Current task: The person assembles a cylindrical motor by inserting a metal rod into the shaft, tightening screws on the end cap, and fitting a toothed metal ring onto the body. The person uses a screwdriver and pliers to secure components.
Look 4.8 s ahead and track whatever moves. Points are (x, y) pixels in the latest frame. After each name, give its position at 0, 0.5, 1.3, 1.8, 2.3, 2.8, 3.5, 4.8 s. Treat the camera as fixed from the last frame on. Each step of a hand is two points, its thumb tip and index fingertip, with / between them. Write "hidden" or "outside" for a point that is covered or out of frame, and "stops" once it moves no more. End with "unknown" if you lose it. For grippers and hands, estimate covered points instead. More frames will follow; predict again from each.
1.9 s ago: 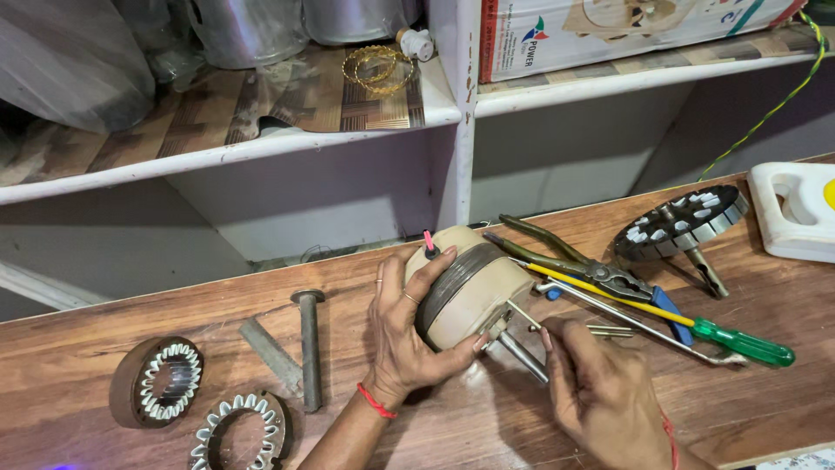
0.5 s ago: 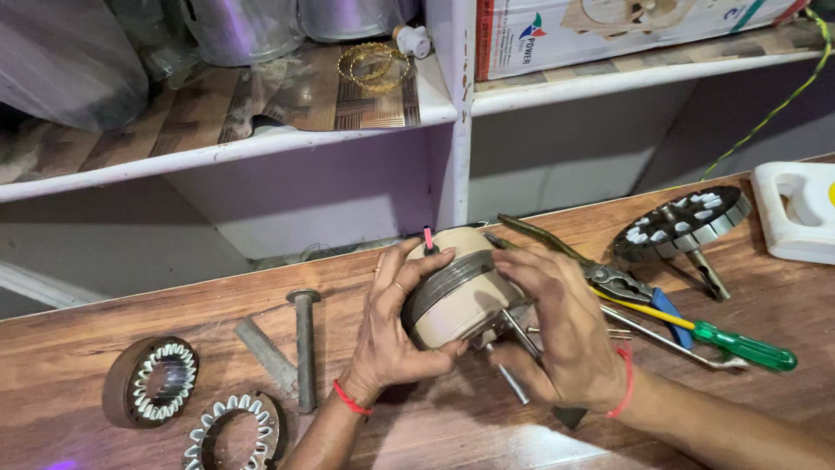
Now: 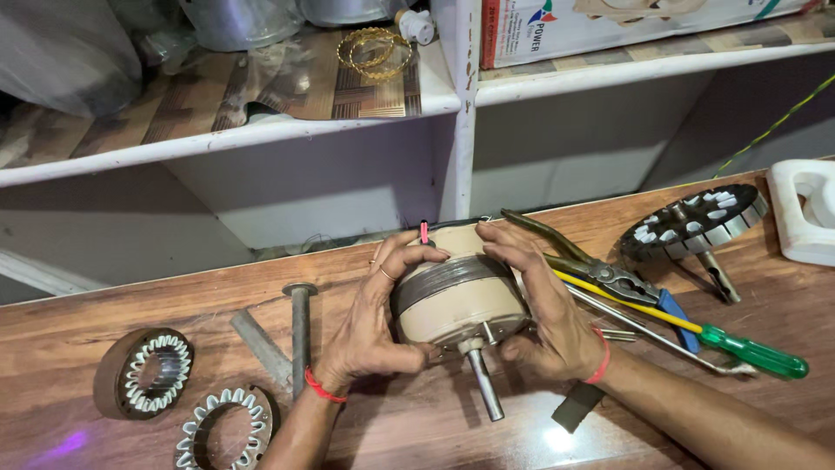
long thin metal bolt: (488, 332) (489, 331) (508, 315) (507, 304) (504, 309) (512, 312) (454, 341) (398, 261)
left hand: (427, 353)/(440, 260) (450, 357)/(440, 262) (451, 301)/(401, 234) (445, 305)/(418, 239) (445, 308)/(433, 239) (456, 302)/(414, 223) (408, 349)/(432, 226) (430, 268)/(406, 232)
right hand: (504, 350)/(488, 244) (488, 352)/(482, 246) (493, 329)/(533, 319) (503, 318)/(535, 319) (499, 317)/(518, 323) (559, 269)/(528, 248) (579, 223)/(501, 246) (517, 304)/(534, 300)

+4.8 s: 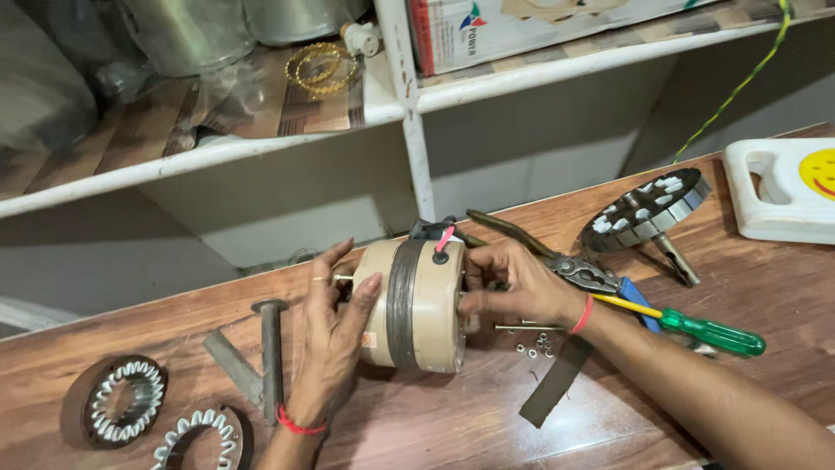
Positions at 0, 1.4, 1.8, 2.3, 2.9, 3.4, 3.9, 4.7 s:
beige cylindrical motor: (411, 305) (406, 314) (401, 317) (397, 297) (401, 298) (400, 315) (407, 323) (405, 322)
long thin metal bolt: (343, 277) (347, 295) (346, 296) (342, 261) (344, 263) (325, 305) (351, 343) (344, 352)
left hand: (373, 280)/(351, 247) (332, 287)/(351, 292) (330, 288)/(339, 295) (327, 253)/(339, 274) (330, 255)/(341, 271) (342, 297)/(347, 311) (342, 374)/(344, 347) (396, 395)/(366, 265)
right hand: (463, 308)/(483, 302) (462, 257)/(440, 245) (436, 380)/(451, 237) (420, 367)/(447, 217) (425, 364)/(444, 222) (434, 389)/(430, 241) (459, 384)/(420, 242) (461, 390)/(420, 241)

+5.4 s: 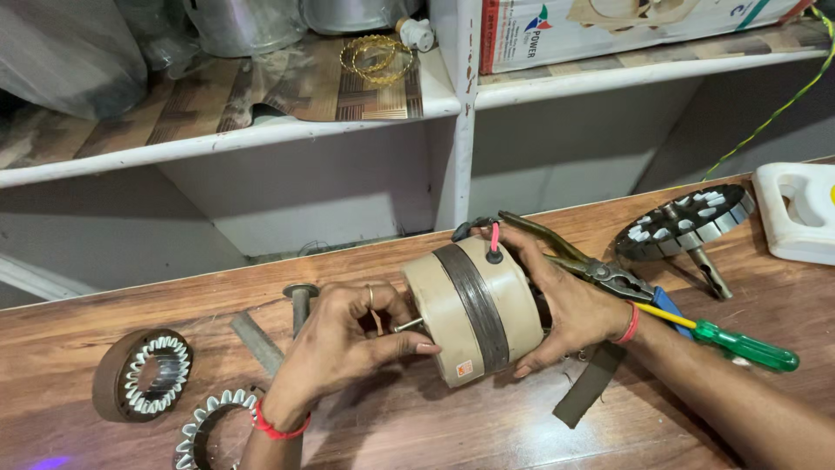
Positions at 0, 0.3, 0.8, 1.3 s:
long thin metal bolt: (408, 325) (409, 326) (372, 331) (490, 307)
left hand: (426, 348)/(402, 332) (398, 342)/(381, 346) (317, 357)/(319, 358) (417, 338)/(405, 351)
right hand: (518, 380)/(491, 228) (520, 379)/(491, 228) (519, 379)/(491, 227) (544, 368)/(512, 225)

